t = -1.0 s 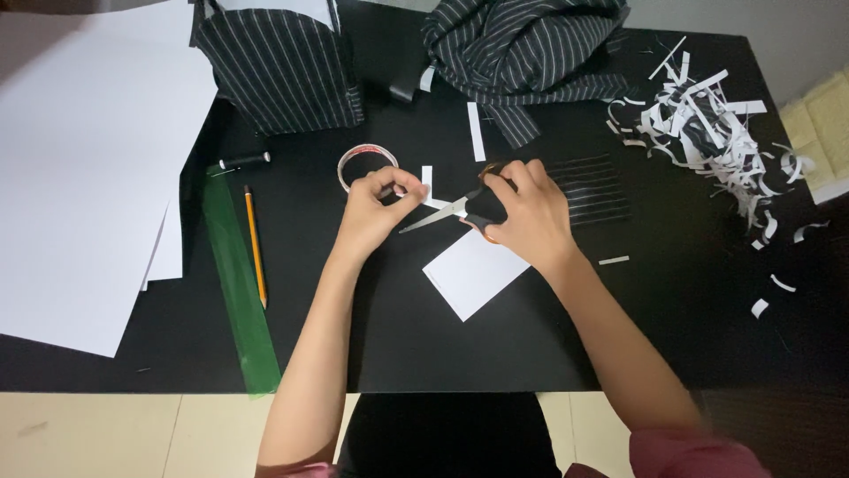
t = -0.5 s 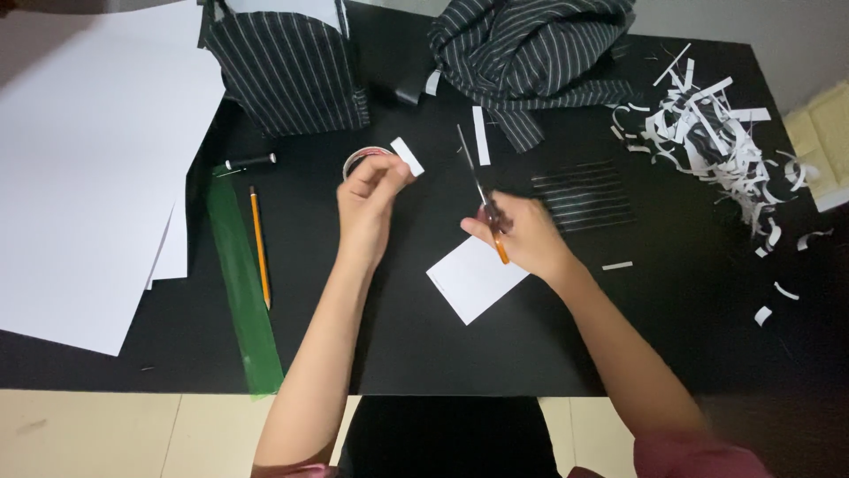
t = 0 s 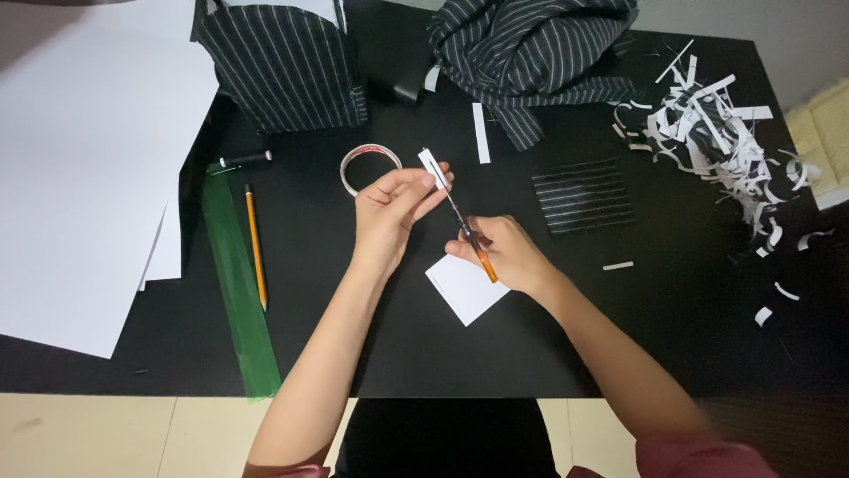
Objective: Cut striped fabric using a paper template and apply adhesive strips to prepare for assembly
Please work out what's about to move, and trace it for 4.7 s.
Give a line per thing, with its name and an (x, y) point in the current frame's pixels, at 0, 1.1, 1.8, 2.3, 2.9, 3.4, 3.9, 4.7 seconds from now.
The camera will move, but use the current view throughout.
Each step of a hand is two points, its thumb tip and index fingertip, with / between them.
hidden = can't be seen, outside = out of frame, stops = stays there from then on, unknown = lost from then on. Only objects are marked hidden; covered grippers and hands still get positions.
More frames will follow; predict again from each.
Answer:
orange-and-black scissors: (466, 228) (460, 225) (464, 231) (494, 197) (531, 165) stops
white rectangular paper template: (474, 279) (474, 279) (474, 279) (474, 279) (474, 279) (474, 279) (474, 279) (494, 253)
white adhesive tape strip: (432, 169) (431, 172) (425, 175) (419, 171) (435, 170) (479, 206) (480, 203) (525, 126)
narrow white tape offcut: hidden hidden (437, 165) (453, 144) (470, 143) (485, 142) stops
left hand: (432, 180)/(433, 173) (431, 178)/(432, 172) (432, 179)/(433, 176) (420, 177)/(425, 178) (440, 189)/(434, 181) (472, 213)/(472, 215) (467, 202)/(474, 202) (480, 259)/(474, 239)
right hand: (447, 248)/(467, 255) (439, 248)/(471, 264) (443, 249)/(469, 264) (467, 219)/(495, 219) (523, 205)/(551, 170) (490, 204)/(485, 183) (489, 203)/(489, 205) (517, 192)/(536, 135)

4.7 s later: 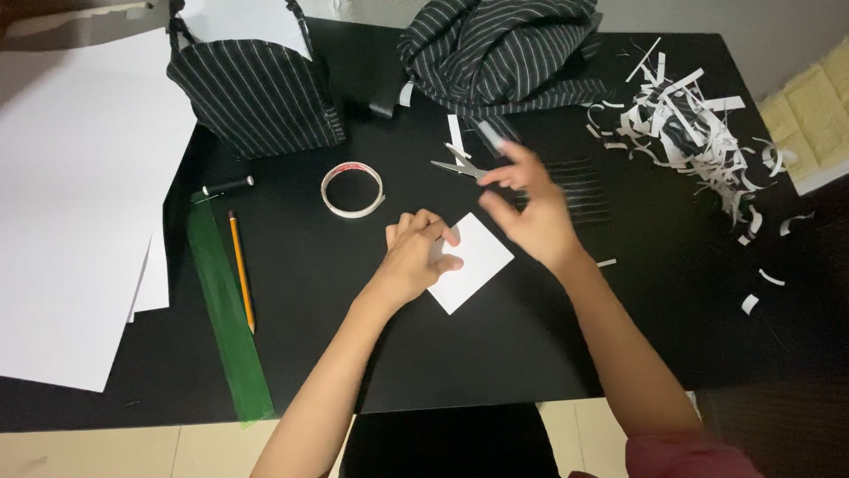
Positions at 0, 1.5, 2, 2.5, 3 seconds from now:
white rectangular paper template: (462, 263) (422, 193) (436, 231) (440, 181) (438, 164)
white adhesive tape strip: (492, 135) (534, 118) (475, 146) (478, 171) (450, 212)
left hand: (462, 267)/(455, 248) (427, 200)/(416, 191) (428, 211)/(428, 191) (429, 214)/(424, 200) (423, 204)/(446, 193)
right hand: (491, 200)/(503, 143) (504, 178)/(534, 132) (483, 203)/(490, 156) (482, 193)/(487, 184) (458, 215)/(456, 216)

